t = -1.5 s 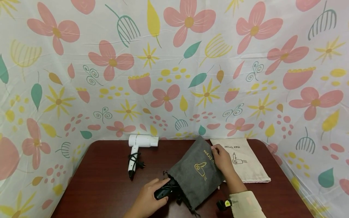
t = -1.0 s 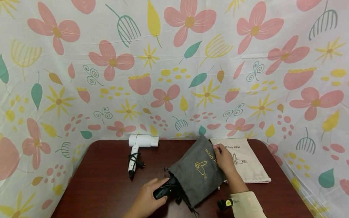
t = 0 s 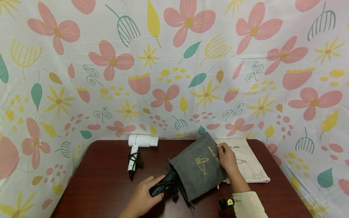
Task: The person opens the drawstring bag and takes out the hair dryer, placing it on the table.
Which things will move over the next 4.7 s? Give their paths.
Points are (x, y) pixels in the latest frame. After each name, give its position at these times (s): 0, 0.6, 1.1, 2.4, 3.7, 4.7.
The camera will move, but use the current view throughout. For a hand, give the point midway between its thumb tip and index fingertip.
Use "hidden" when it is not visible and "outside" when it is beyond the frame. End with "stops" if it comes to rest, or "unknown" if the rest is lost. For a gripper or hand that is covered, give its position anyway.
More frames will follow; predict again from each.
dark green hair dryer: (170, 179) (170, 178) (170, 177) (166, 172) (166, 172) (169, 172)
gray drawstring bag: (198, 167) (200, 166) (201, 166) (194, 160) (195, 159) (196, 159)
left hand: (170, 185) (169, 183) (168, 183) (164, 180) stops

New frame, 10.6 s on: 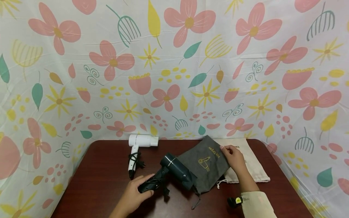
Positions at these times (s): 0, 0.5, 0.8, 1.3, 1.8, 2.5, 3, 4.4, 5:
dark green hair dryer: (167, 168) (166, 166) (165, 165) (165, 164) (164, 162) (163, 159) (164, 157) (165, 155) (166, 155)
gray drawstring bag: (204, 163) (203, 165) (203, 166) (203, 166) (202, 167) (203, 167) (204, 167) (208, 164) (212, 164)
left hand: (160, 183) (159, 181) (159, 180) (158, 179) (158, 177) (159, 174) (161, 173) (164, 168) (166, 168)
right hand: (228, 148) (230, 149) (231, 153) (227, 158) (222, 167) (220, 172) (223, 171) (232, 157) (234, 155)

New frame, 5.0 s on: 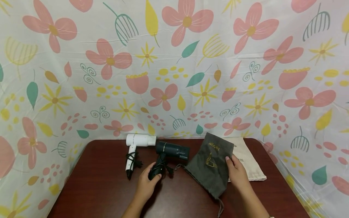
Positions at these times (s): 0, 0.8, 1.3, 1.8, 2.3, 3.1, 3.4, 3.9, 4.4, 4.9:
gray drawstring bag: (209, 163) (212, 163) (217, 162) (220, 161) (224, 162) stops
right hand: (231, 154) (234, 151) (237, 148) (241, 147) (244, 145) (248, 146) (248, 149) (248, 157) (244, 166) (248, 163)

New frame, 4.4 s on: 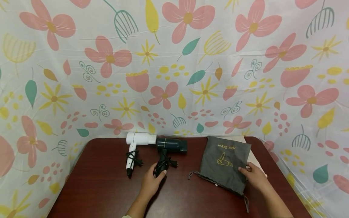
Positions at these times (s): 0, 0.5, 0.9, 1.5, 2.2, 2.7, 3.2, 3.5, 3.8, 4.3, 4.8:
gray drawstring bag: (224, 163) (225, 163) (227, 161) (230, 158) (234, 156) (236, 156) stops
right hand: (245, 165) (249, 161) (253, 155) (254, 149) (258, 145) (261, 147) (262, 147) (261, 148) (261, 148) (259, 149) (250, 154)

